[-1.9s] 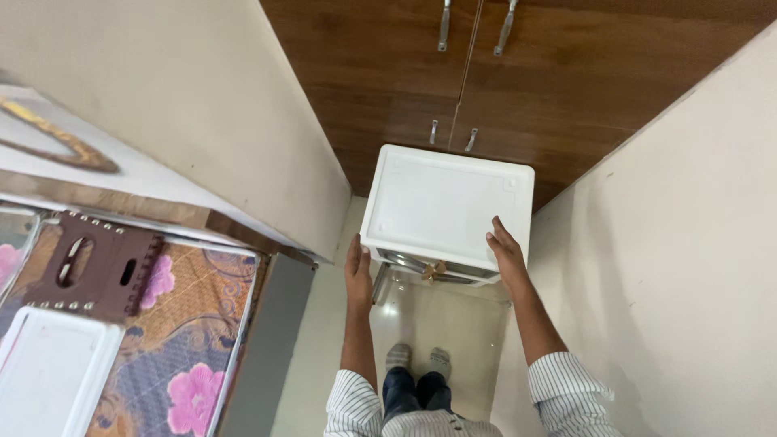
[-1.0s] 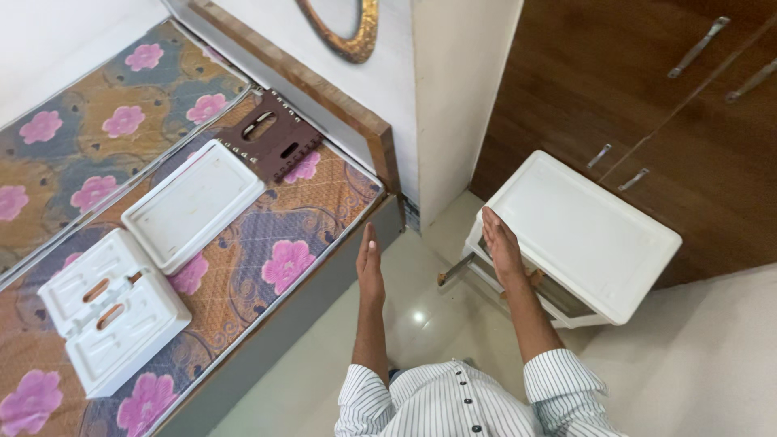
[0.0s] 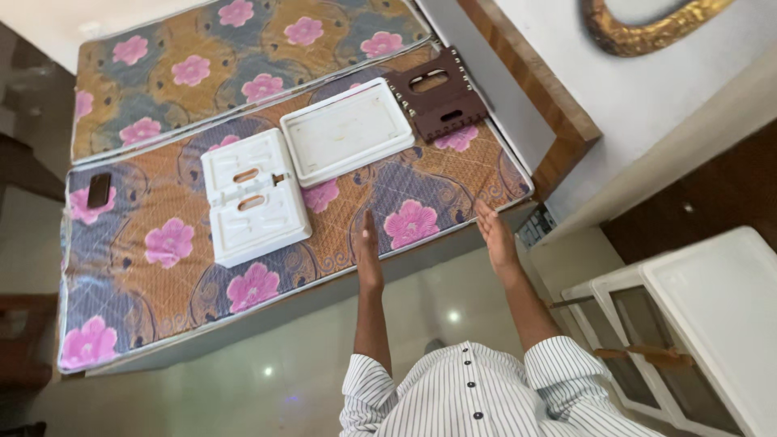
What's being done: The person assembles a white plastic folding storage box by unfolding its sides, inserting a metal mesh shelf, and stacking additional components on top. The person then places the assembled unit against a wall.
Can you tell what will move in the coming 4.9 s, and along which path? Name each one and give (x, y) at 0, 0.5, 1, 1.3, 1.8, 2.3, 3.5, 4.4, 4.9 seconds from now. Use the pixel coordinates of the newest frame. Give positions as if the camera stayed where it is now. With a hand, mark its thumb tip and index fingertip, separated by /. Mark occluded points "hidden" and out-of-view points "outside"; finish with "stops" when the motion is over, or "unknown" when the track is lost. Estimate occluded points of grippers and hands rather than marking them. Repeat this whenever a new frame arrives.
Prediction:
white folding storage box with orange handles: (254, 197) (254, 197) (254, 197) (254, 197) (254, 197) (254, 197) (267, 182) (251, 174) (245, 168)
left hand: (364, 232)/(366, 212) (293, 241)/(297, 227) (266, 201)/(269, 192) (254, 194)/(255, 189) (227, 201)/(231, 197) (196, 199)/(206, 197) (219, 221)/(227, 227) (221, 210)/(222, 219) (216, 210)/(218, 214)
right hand: (495, 211)/(480, 201) (416, 182)/(401, 181) (369, 128)/(356, 135) (343, 111)/(330, 123) (305, 121)/(298, 133) (270, 142)/(270, 151) (308, 191)/(312, 200) (290, 188)/(300, 179) (295, 183)/(302, 168)

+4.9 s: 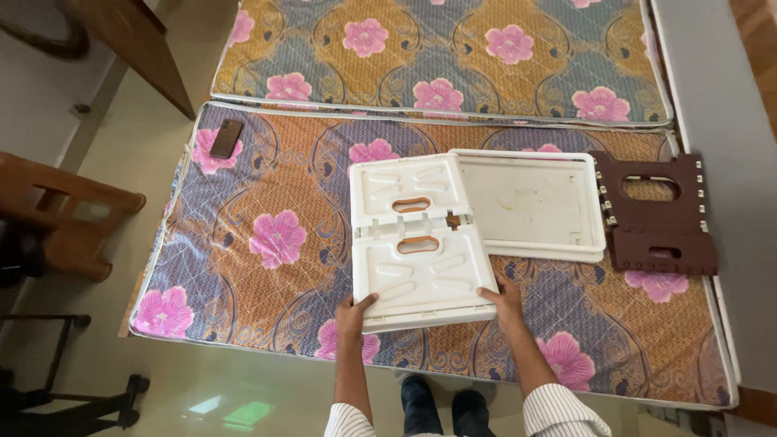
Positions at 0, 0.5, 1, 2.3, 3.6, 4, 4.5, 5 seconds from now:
white folding storage box with orange handles: (418, 237) (482, 245) (593, 246) (776, 339) outside outside outside outside
left hand: (376, 297)/(371, 293) (434, 336)/(412, 305) (509, 332)/(485, 289) (612, 328)/(616, 290) outside outside outside outside
right hand: (477, 292)/(488, 268) (556, 319)/(567, 283) (663, 353)/(683, 320) outside outside outside outside outside

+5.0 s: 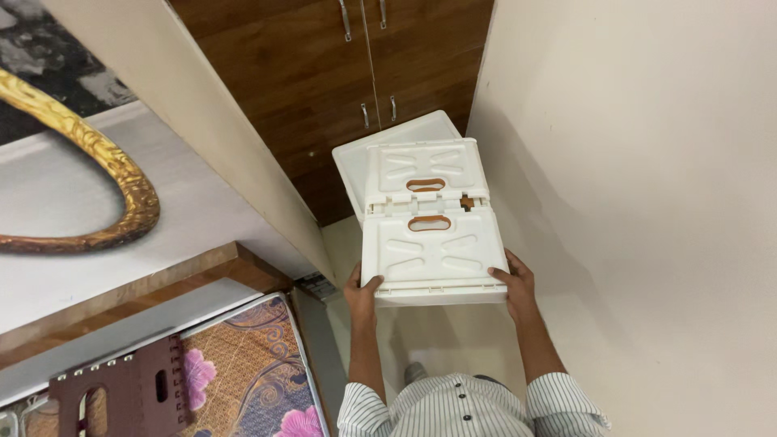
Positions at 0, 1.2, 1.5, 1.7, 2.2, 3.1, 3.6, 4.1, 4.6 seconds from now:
white folding storage box with orange handles: (430, 216) (414, 175) (416, 173) (417, 173) (412, 181) (415, 180) (419, 182) (429, 188) (429, 188)
left hand: (381, 278)/(367, 262) (356, 217)/(350, 210) (358, 217)/(341, 207) (358, 222)/(334, 212) (361, 232)/(346, 223) (371, 242)/(360, 233) (388, 250)/(369, 239) (412, 261)/(379, 252) (407, 263)/(380, 251)
right hand: (490, 271)/(499, 250) (459, 228)/(475, 215) (456, 228)/(470, 219) (455, 233)/(467, 224) (440, 222)/(439, 235) (452, 210)/(453, 208) (458, 206)/(455, 209) (495, 192)/(501, 190) (500, 183)/(517, 165)

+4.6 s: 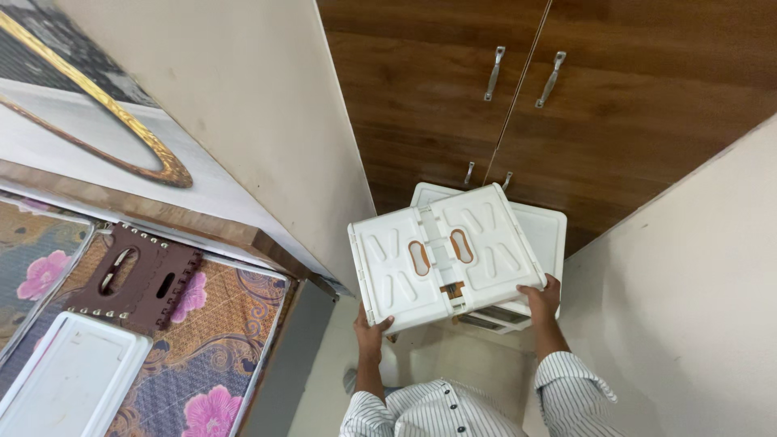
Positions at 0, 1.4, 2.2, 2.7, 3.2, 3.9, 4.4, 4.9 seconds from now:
white folding storage box with orange handles: (444, 256) (454, 223) (451, 219) (450, 219) (450, 216) (446, 213) (444, 212) (441, 205)
left hand: (392, 320)/(373, 296) (382, 252)/(373, 233) (378, 243)/(371, 231) (376, 238)/(373, 237) (370, 238)/(371, 238) (368, 240)/(369, 243) (365, 234)/(366, 238) (370, 248)/(361, 237)
right hand: (517, 282)/(544, 270) (511, 275)/(541, 274) (504, 266)/(547, 268) (521, 258)/(528, 264) (528, 259)/(533, 266) (534, 258)/(530, 261) (523, 259)/(516, 263) (508, 255)/(521, 252)

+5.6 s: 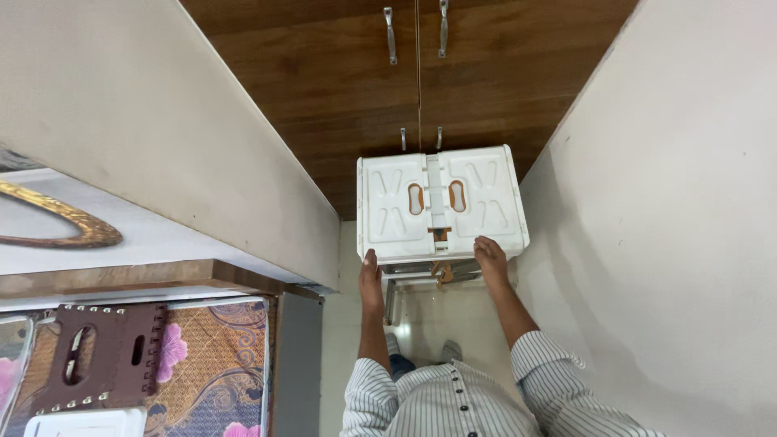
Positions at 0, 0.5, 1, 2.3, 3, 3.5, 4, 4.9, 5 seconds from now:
white folding storage box with orange handles: (439, 204) (439, 204) (439, 199) (446, 203) (452, 200) stops
left hand: (367, 261)/(369, 249) (363, 261)/(368, 249) (354, 259)/(361, 247) (343, 269)/(353, 258) (333, 274)/(342, 261) (332, 276)/(341, 263) (341, 279)/(351, 267) (414, 256)/(422, 247) (423, 252)/(431, 242)
right hand: (475, 244)/(476, 233) (452, 239)/(451, 231) (449, 233)/(438, 239) (422, 253)/(428, 231) (369, 268)/(374, 232) (387, 261)/(391, 230) (410, 266)/(411, 241) (503, 260)/(509, 241) (512, 260)/(518, 239)

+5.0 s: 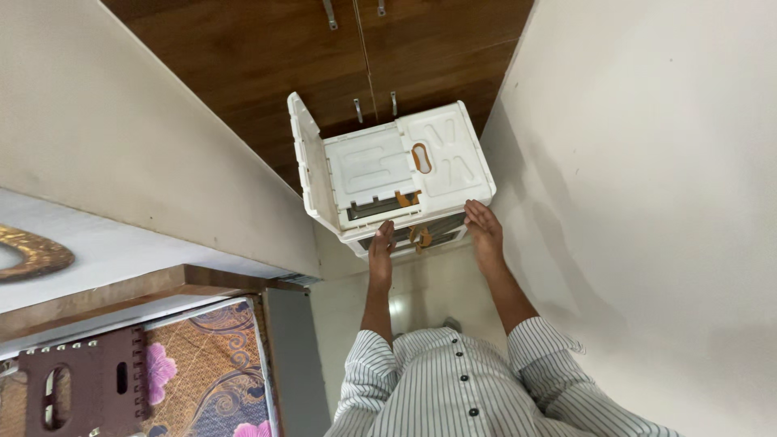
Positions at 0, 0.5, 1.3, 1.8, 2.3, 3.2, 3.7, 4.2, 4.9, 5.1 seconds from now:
white folding storage box with orange handles: (402, 169) (402, 169) (401, 144) (402, 144) (416, 134) (428, 119) (442, 97) stops
left hand: (377, 231)/(387, 220) (403, 193)/(412, 187) (417, 173)/(419, 171) (430, 171)/(428, 165) (447, 150)/(444, 146) (469, 146)/(468, 139) (469, 145)/(475, 139) (456, 147)/(460, 141) (420, 161)/(425, 153) (411, 170)/(415, 163)
right hand: (470, 223)/(473, 202) (484, 198)/(485, 179) (496, 180)/(498, 170) (508, 176)/(509, 165) (520, 164)/(521, 154) (537, 162)/(516, 154) (536, 159)/(516, 148) (527, 162)/(508, 157) (508, 162)/(493, 158) (497, 166)/(482, 162)

